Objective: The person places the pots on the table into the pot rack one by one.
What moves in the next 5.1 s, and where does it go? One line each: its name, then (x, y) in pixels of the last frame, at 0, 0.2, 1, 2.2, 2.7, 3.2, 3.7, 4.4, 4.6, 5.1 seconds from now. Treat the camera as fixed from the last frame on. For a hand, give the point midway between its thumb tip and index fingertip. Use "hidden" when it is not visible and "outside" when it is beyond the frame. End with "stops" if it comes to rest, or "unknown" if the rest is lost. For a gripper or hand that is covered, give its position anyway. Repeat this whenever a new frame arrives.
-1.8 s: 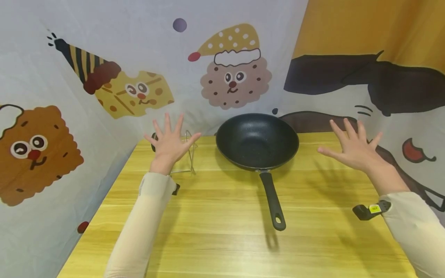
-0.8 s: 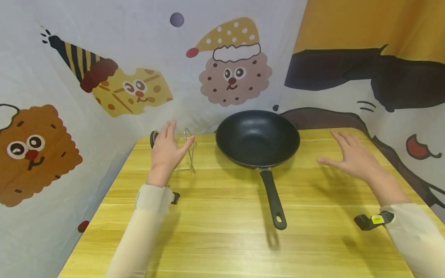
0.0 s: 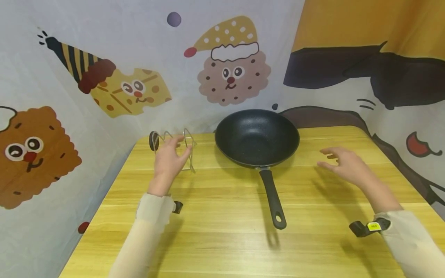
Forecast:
left hand: (189, 142) (194, 145) (214, 162) (249, 184) (263, 187) (270, 188) (273, 190) (280, 192) (279, 191) (274, 189)
right hand: (320, 157) (318, 160) (305, 166) (279, 175) (273, 177) (271, 178) (272, 178) (271, 178) (271, 176) (262, 176)

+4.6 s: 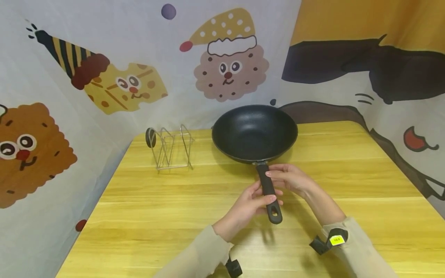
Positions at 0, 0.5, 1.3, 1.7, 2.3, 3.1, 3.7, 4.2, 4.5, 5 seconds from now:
black wok with long handle: (255, 138) (256, 131) (256, 114) (251, 110) (236, 99) (196, 85) (168, 82) (153, 90) (151, 98) (149, 105)
left hand: (277, 187) (272, 186) (266, 190) (258, 191) (238, 186) (206, 180) (181, 179) (169, 183) (167, 188) (166, 194)
right hand: (269, 172) (259, 172) (251, 170) (245, 172) (226, 167) (194, 164) (169, 164) (157, 167) (156, 172) (156, 175)

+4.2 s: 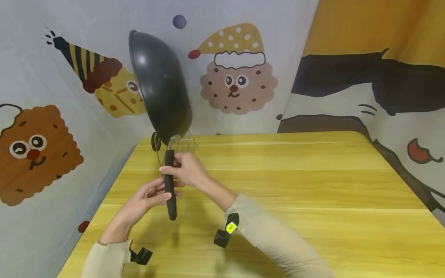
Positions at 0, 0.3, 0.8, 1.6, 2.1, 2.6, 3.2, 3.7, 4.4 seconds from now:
black wok with long handle: (163, 95) (161, 102) (158, 110) (158, 122) (163, 125) (158, 127) (149, 130) (147, 133) (147, 134)
left hand: (175, 186) (172, 191) (171, 197) (175, 201) (172, 203) (165, 202) (156, 204) (155, 207) (147, 191)
right hand: (164, 170) (162, 175) (162, 178) (165, 183) (164, 186) (167, 181) (184, 173) (202, 165) (222, 158)

